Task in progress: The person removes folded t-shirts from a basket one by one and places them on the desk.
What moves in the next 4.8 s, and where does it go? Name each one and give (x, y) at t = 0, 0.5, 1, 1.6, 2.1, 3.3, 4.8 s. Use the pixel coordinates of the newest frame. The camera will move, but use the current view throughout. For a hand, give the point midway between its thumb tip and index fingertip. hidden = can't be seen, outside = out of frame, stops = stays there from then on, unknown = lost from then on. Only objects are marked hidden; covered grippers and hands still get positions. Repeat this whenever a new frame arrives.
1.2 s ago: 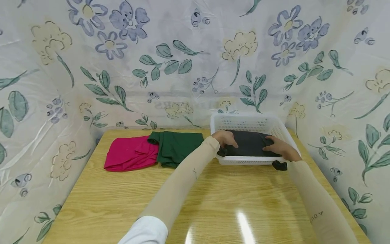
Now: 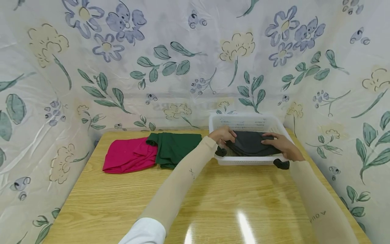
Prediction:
dark gray folded t-shirt: (250, 143) (252, 138) (253, 134) (250, 132) (246, 131) (226, 132) (177, 154)
left hand: (225, 138) (224, 133) (224, 131) (220, 128) (215, 126) (194, 131) (142, 155)
right hand: (251, 137) (253, 134) (256, 131) (254, 129) (251, 128) (231, 129) (184, 152)

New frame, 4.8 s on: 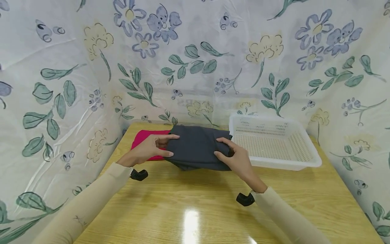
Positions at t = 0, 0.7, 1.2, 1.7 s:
dark gray folded t-shirt: (199, 147) (181, 163) (176, 172) (175, 175)
left hand: (167, 145) (150, 158) (146, 166) (145, 171)
right hand: (205, 146) (188, 161) (184, 171) (183, 174)

